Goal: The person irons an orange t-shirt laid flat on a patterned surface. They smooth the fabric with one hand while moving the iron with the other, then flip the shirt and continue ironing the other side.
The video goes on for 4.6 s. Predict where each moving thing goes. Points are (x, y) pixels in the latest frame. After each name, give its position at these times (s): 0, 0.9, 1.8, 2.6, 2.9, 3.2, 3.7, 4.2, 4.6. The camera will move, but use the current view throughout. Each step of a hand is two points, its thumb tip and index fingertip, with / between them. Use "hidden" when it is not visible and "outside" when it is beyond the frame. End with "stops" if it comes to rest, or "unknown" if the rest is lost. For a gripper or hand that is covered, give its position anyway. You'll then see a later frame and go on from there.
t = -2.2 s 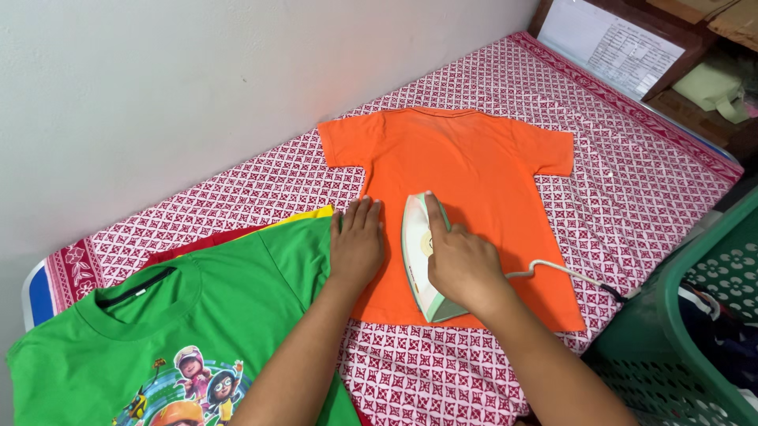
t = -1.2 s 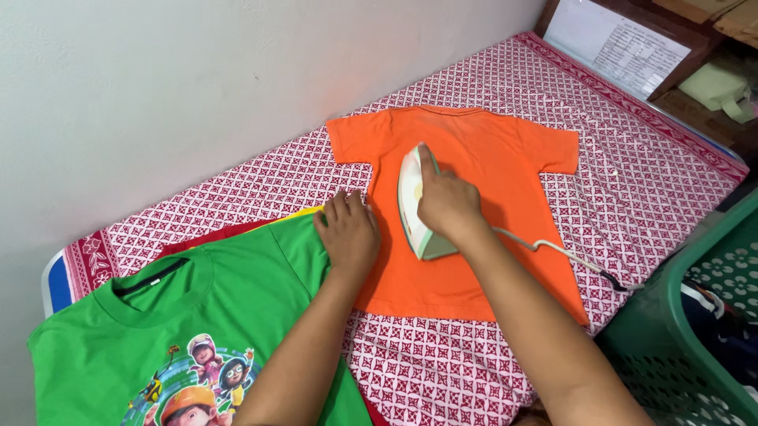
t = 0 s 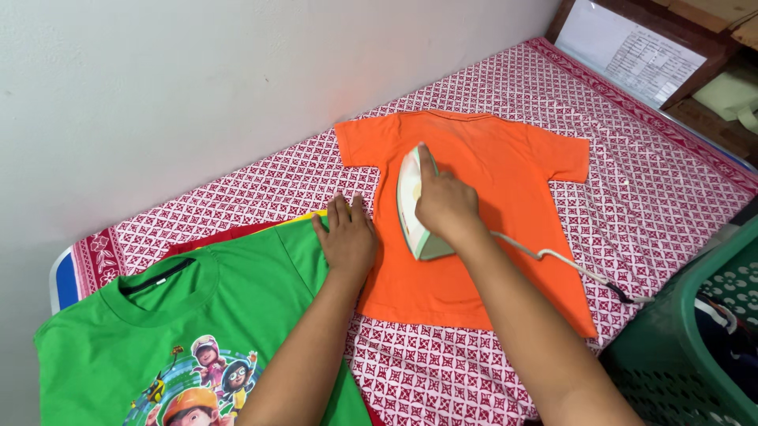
white and green clothes iron: (422, 204) (447, 187) (489, 244) (487, 198) (493, 236) (493, 241) (486, 190) stops
left hand: (364, 215)/(354, 196) (392, 225)/(390, 201) stops
right hand: (429, 197)/(429, 142) (456, 177)/(459, 126) (501, 243)/(506, 185) (497, 190)/(500, 140) (505, 236)/(509, 177) (506, 241)/(511, 181) (495, 181)/(502, 129) stops

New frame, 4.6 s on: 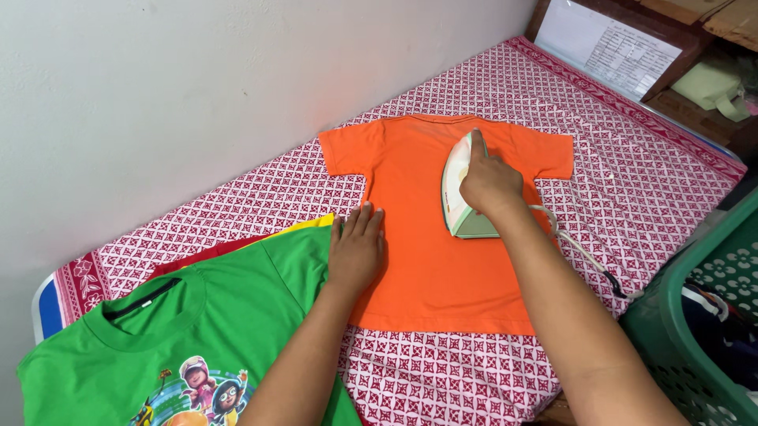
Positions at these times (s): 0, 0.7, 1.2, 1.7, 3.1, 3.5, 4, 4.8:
white and green clothes iron: (469, 188) (469, 187) (470, 187) (470, 187) (473, 231) (474, 242) (474, 219) (476, 223)
left hand: (379, 235)/(377, 211) (379, 235)/(378, 211) (380, 235)/(378, 211) (379, 235)/(378, 211) (405, 214)/(408, 191) stops
right hand: (477, 180)/(483, 129) (478, 182)/(483, 129) (478, 181)/(484, 129) (479, 181)/(483, 129) (486, 232)/(483, 172) (486, 241)/(486, 183) (487, 215)/(490, 160) (487, 221)/(491, 164)

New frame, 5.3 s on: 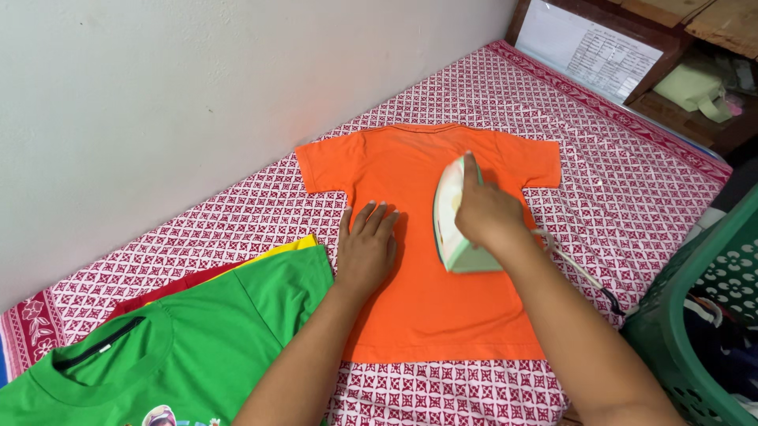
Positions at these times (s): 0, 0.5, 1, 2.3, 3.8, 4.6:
white and green clothes iron: (463, 215) (468, 237) (469, 194) (480, 163) (479, 192) (489, 245)
right hand: (472, 209)/(478, 153) (480, 236)/(486, 176) (475, 182)/(488, 131) (486, 151)/(496, 104) (486, 180)/(495, 130) (498, 240)/(509, 183)

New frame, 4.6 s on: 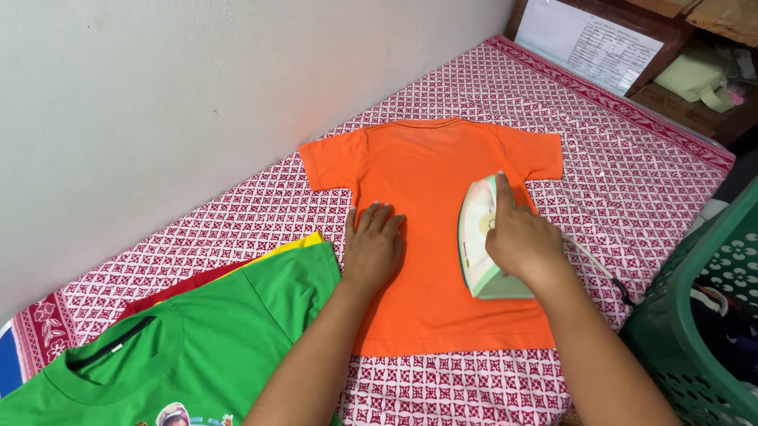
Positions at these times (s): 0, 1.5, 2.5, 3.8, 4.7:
white and green clothes iron: (490, 237) (490, 228) (490, 210) (482, 188) (493, 241)
right hand: (500, 231)/(509, 175) (499, 224)/(508, 167) (495, 203)/(506, 150) (487, 176)/(494, 125) (504, 239)/(509, 178)

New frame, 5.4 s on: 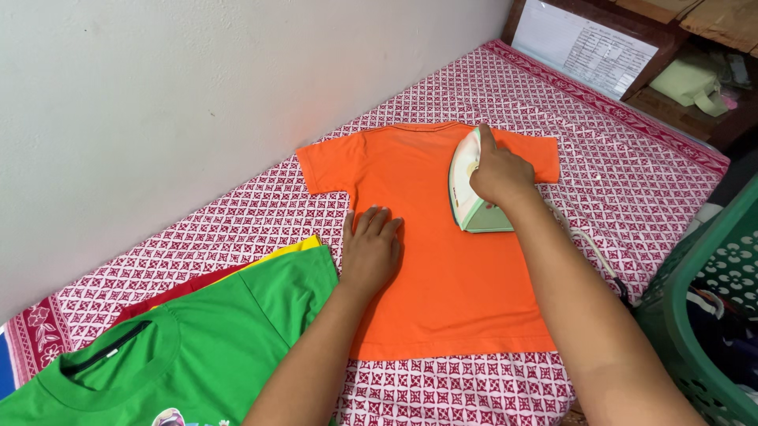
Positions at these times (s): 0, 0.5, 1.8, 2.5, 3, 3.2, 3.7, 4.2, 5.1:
white and green clothes iron: (477, 183) (483, 209) (483, 176) (482, 214) (476, 247) (476, 224) (479, 179) (476, 180) (399, 157)
left hand: (394, 237)/(396, 219) (394, 237)/(396, 219) (393, 237)/(395, 219) (394, 238)/(396, 219) (394, 237)/(397, 220) (394, 237)/(396, 220) (395, 238)/(396, 219) (368, 222)/(364, 202) (346, 214)/(329, 198)
right hand: (485, 173)/(488, 124) (489, 203)/(498, 147) (489, 165)/(492, 118) (491, 209)/(496, 155) (489, 247)/(491, 184) (484, 219)/(488, 163) (484, 169)/(492, 119) (472, 161)/(499, 134) (397, 140)/(401, 107)

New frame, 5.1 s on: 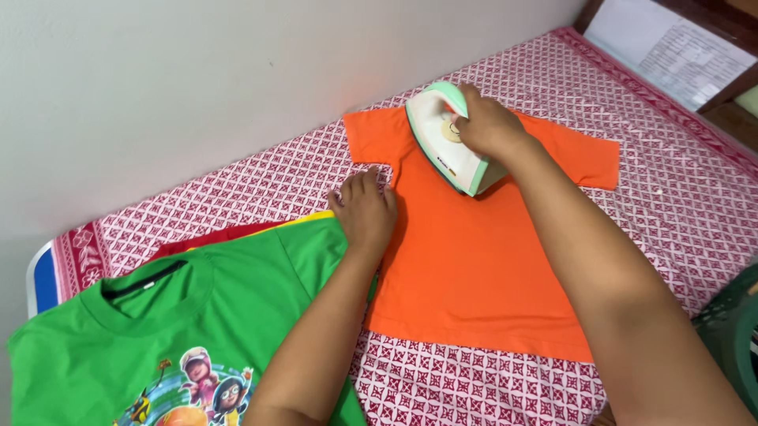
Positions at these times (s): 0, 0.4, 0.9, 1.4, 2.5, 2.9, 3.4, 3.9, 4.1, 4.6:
white and green clothes iron: (452, 138) (418, 140) (409, 145) (413, 143) (407, 142) (406, 140) (408, 139) (408, 139) (406, 140) (457, 199)
left hand: (387, 190)/(372, 170) (385, 189)/(369, 169) (349, 181)/(331, 165) (361, 189)/(343, 158) (361, 189)/(347, 167) (363, 188)/(346, 166) (363, 188)/(348, 168) (363, 188)/(348, 168) (362, 188)/(348, 168) (375, 184)/(364, 163)
right hand: (454, 120)/(464, 86) (413, 119)/(421, 95) (407, 124)/(414, 100) (412, 123)/(418, 96) (399, 118)/(413, 103) (402, 122)/(414, 107) (401, 120)/(417, 101) (404, 118)/(421, 100) (403, 120)/(420, 103) (455, 165)/(481, 130)

